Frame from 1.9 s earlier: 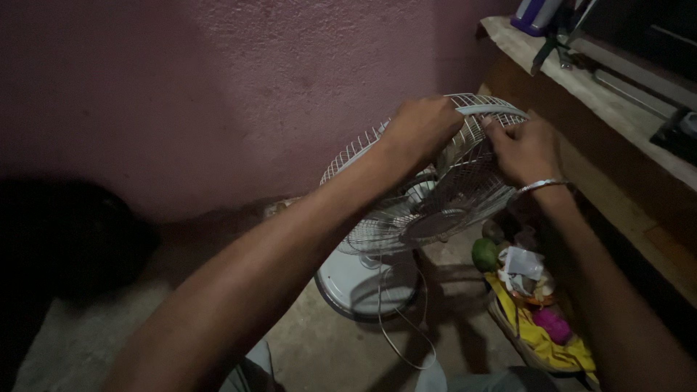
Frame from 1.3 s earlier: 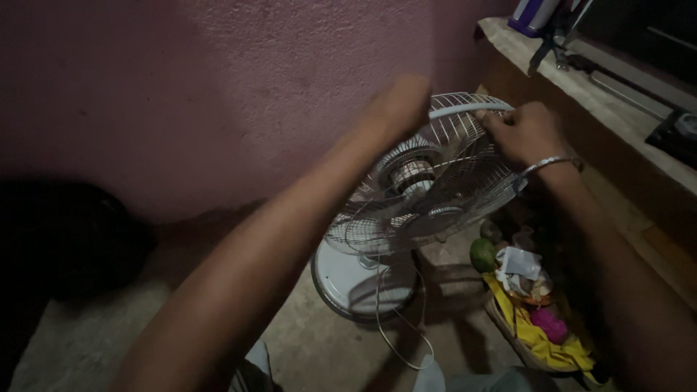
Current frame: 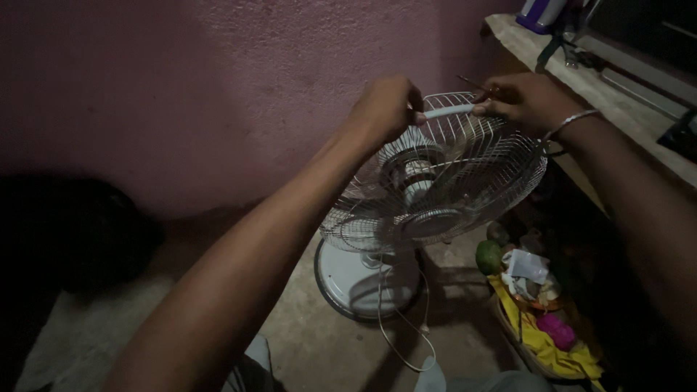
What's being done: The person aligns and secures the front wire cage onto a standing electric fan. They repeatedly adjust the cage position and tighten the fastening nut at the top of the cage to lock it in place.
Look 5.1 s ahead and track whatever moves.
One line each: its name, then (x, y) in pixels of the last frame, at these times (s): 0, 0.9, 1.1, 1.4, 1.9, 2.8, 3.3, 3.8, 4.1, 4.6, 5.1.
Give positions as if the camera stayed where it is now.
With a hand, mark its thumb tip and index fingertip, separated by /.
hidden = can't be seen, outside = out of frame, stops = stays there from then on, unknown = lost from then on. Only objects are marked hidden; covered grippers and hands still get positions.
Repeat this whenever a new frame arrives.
white front wire fan cage: (436, 185) (434, 184) (434, 184) (431, 185) (430, 184) (426, 189) stops
small amber-handled screwdriver: (486, 89) (475, 98) (479, 97) (489, 100) (481, 98) (494, 102) (488, 108) (488, 109) (494, 106) (497, 109) (504, 109)
left hand: (424, 118)/(421, 111) (425, 121)/(398, 118) (424, 121)/(400, 116) (420, 123)/(402, 129) (415, 124)/(396, 110) (344, 152)/(347, 150) (323, 144)/(327, 167) (316, 145)/(318, 171) (307, 172)/(324, 190) (298, 168)/(320, 188) (296, 166)/(316, 189)
right hand: (479, 112)/(480, 107) (467, 113)/(471, 92) (470, 115)/(476, 110) (471, 114)/(475, 110) (467, 117)/(478, 113) (475, 117)/(479, 110) (469, 122)/(477, 119) (469, 118)/(476, 111) (476, 115)/(478, 108) (476, 119)/(493, 119) (483, 121)/(495, 119)

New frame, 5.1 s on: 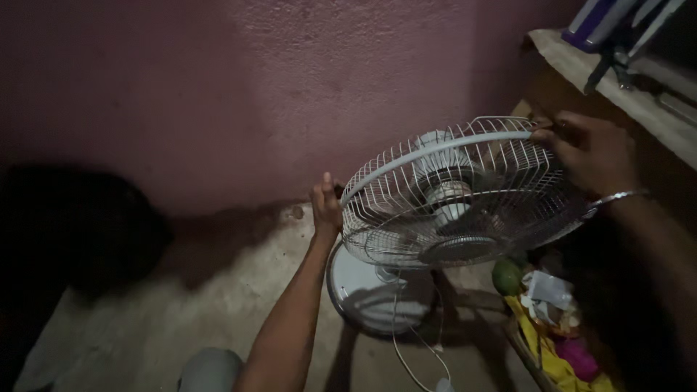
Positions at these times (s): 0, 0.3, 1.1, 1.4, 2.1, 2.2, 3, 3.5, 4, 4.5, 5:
white front wire fan cage: (462, 207) (463, 206) (461, 206) (463, 207) (464, 203) (465, 203) (463, 198) (456, 200) (460, 198) (454, 198) (453, 195)
small amber-handled screwdriver: (558, 126) (563, 124) (562, 123) (569, 126) (569, 122) (567, 123) (568, 116) (562, 116) (568, 114) (568, 112) (561, 110)
left hand: (324, 174)/(342, 198) (324, 176)/(344, 188) (316, 207)/(346, 202) (312, 205)/(345, 215) (336, 228)/(347, 230) (340, 238)/(346, 233) (350, 245)/(358, 238) (341, 237)/(356, 226) (352, 239)/(360, 230) (370, 262)/(377, 259) (351, 255)/(361, 252)
right hand: (533, 138)/(545, 136) (541, 134)/(549, 134) (538, 135)/(545, 129) (545, 135)/(553, 134) (544, 132)/(550, 128) (542, 133)/(550, 130) (542, 125)/(550, 121) (539, 125)/(543, 122) (546, 124)/(547, 120) (543, 121)/(544, 117) (541, 122)/(545, 123)

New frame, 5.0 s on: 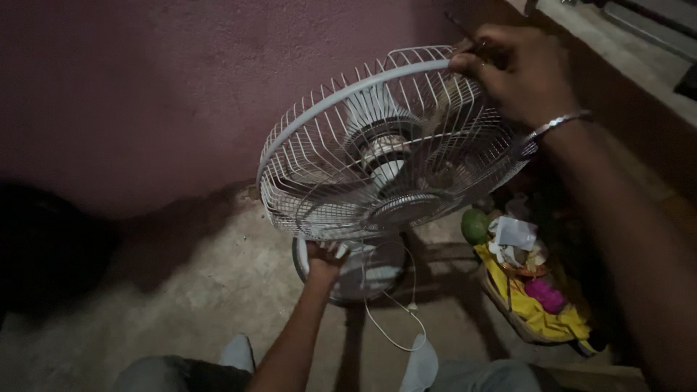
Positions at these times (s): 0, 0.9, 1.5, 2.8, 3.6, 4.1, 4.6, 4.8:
white front wire fan cage: (396, 159) (406, 170) (407, 168) (367, 166) (358, 152) (356, 150) (345, 148) (350, 147)
small amber-handled screwdriver: (479, 46) (482, 51) (540, 164) hidden (479, 216) (481, 218) (477, 214) (471, 234)
left hand: (309, 235)/(322, 230) (438, 147)/(391, 56) (429, 143)/(388, 50) (358, 74)/(325, 26) (468, 147)/(436, 93) (463, 147)/(449, 84) (448, 142)/(451, 99) (450, 135)/(447, 100)
right hand: (459, 62)/(466, 64) (461, 63)/(461, 54) (536, 167)/(545, 148) (447, 227)/(488, 175) (432, 234)/(484, 181) (435, 233)/(473, 187) (454, 210)/(468, 195) (454, 218)/(480, 223)

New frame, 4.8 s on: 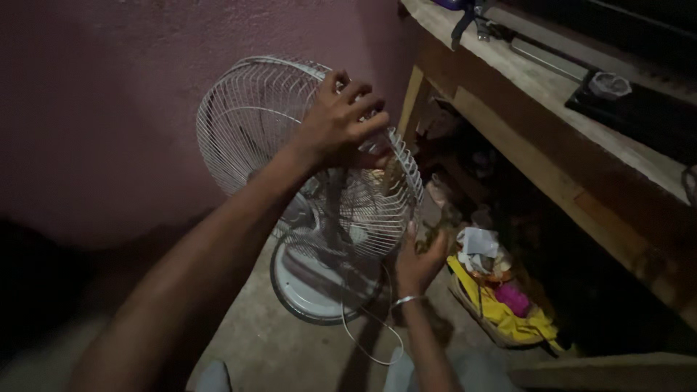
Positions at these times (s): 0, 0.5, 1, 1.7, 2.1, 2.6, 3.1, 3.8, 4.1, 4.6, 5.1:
white front wire fan cage: (307, 166) (310, 173) (295, 170) (282, 190) (287, 184) (265, 210) (258, 264) (248, 226) (273, 241) (254, 253) (189, 235)
standing electric fan with rear cage and blades: (333, 176) (330, 179) (315, 170) (282, 170) stops
small amber-handled screwdriver: (426, 237) (352, 282) hidden hidden hidden hidden hidden (391, 277) (423, 299) (395, 299) (195, 331)
left hand: (387, 149)/(379, 120) (389, 153)/(384, 116) (295, 89)/(273, 77) (276, 127)/(249, 114) (267, 113)/(243, 106) (205, 140)/(186, 144) (191, 201)/(148, 188) (94, 144)/(116, 140) (126, 135)/(156, 147) (107, 125)/(98, 126) (168, 208)/(107, 180)
right hand: (409, 224)/(433, 227) (363, 268)/(359, 269) (337, 267)/(338, 271) (332, 276)/(332, 286) (336, 270)/(334, 274) (347, 290)/(341, 284) (365, 313)/(356, 312) (373, 275)/(383, 270) (397, 290)/(404, 294) (367, 277)/(365, 277) (172, 293)/(204, 302)

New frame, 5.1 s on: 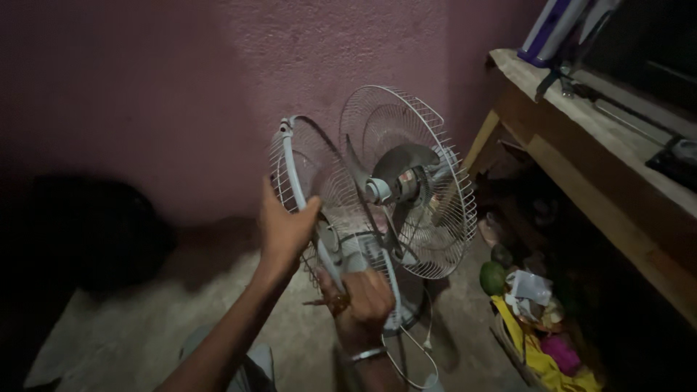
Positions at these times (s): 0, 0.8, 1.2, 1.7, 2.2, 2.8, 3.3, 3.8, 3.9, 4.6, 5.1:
white front wire fan cage: (332, 223) (320, 227) (325, 232) (325, 239) (326, 241) (323, 241) (323, 242) (326, 243) (328, 241) (358, 246) (364, 255)
small amber-handled screwdriver: (332, 303) (460, 291) hidden hidden hidden hidden hidden hidden hidden hidden hidden
left hand: (319, 198)/(271, 168) (285, 188)/(263, 176) (293, 194)/(274, 188) (286, 202)/(267, 193) (277, 211)/(268, 202) (275, 212)/(269, 204) (275, 211)/(267, 204) (280, 203)/(274, 200) (282, 200)/(275, 197) (329, 193)/(314, 188) (328, 204)/(282, 203)
right hand: (320, 267)/(339, 280) (452, 279)/(453, 280) (405, 300)/(403, 315) (400, 308)/(401, 314) (417, 294)/(410, 296) (404, 278)/(392, 282) (398, 277)/(392, 270) (404, 264)/(390, 266) (405, 265)/(392, 267) (423, 261)/(414, 270) (433, 256)/(433, 265)

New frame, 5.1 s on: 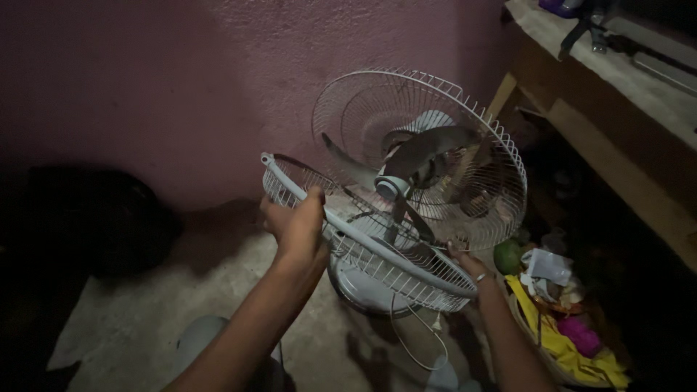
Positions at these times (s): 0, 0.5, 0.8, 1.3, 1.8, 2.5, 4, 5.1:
white front wire fan cage: (368, 242) (372, 260) (370, 269) (365, 245) (397, 235) (428, 184) (433, 182) (425, 180)
small amber-handled screwdriver: hidden hidden (497, 314) (412, 272) (529, 245) (602, 184) (602, 193) (595, 188)
left hand: (321, 193)/(273, 192) (309, 216)/(275, 216) (312, 217)/(277, 217) (321, 199)/(276, 206) (320, 191)/(292, 159) (369, 101)/(358, 106) (418, 93)/(401, 87) (413, 91)/(395, 94)
right hand: (446, 240)/(445, 248) (475, 260)/(475, 265) (486, 303)/(487, 297) (397, 259)/(410, 262) (511, 230)/(504, 253) (586, 172)/(575, 202) (582, 182)/(570, 192) (580, 179)/(569, 185)

